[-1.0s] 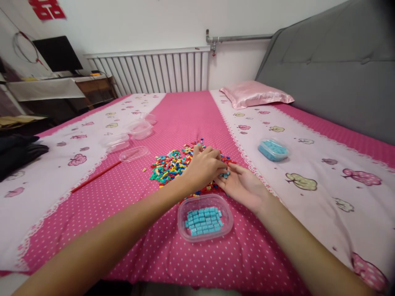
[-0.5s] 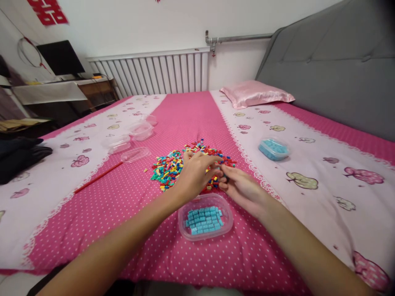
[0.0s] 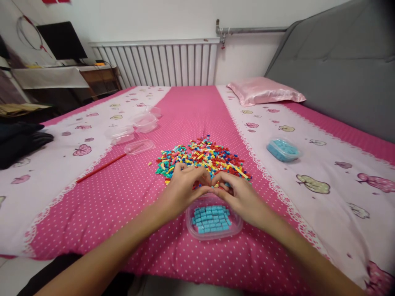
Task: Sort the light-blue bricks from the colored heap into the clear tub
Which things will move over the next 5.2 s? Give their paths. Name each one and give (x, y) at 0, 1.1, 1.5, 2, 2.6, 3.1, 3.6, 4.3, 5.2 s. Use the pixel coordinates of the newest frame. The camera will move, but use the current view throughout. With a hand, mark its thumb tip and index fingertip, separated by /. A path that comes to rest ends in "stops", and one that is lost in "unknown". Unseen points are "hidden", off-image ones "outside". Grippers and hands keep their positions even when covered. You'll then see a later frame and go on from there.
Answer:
light-blue brick: hidden (209, 211) (209, 211) (210, 209) (217, 212) (215, 212) (215, 213) (213, 211) hidden
left hand: (218, 190)/(209, 185) (209, 209)/(210, 214) (211, 208)/(209, 213) (211, 206)/(211, 211) (210, 248)/(214, 224) (211, 250)/(212, 230) (212, 250)/(210, 229) (213, 259)/(212, 230) (211, 206)/(205, 197)
right hand: (212, 189)/(212, 189) (215, 208)/(210, 209) (216, 208)/(211, 209) (216, 206)/(212, 207) (226, 214)/(226, 218) (223, 216)/(224, 216) (223, 212)/(223, 214) (220, 192)/(214, 191) (212, 207)/(207, 204)

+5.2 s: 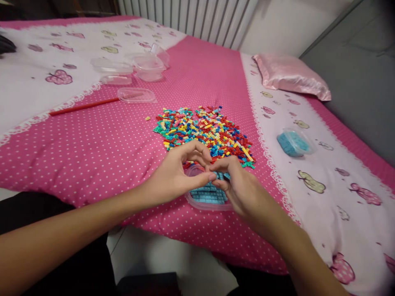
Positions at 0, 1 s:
light-blue brick: (212, 175) (225, 185)
left hand: (217, 176)/(212, 165) (213, 188)/(211, 186)
right hand: (215, 177)/(210, 173) (232, 179)/(230, 185)

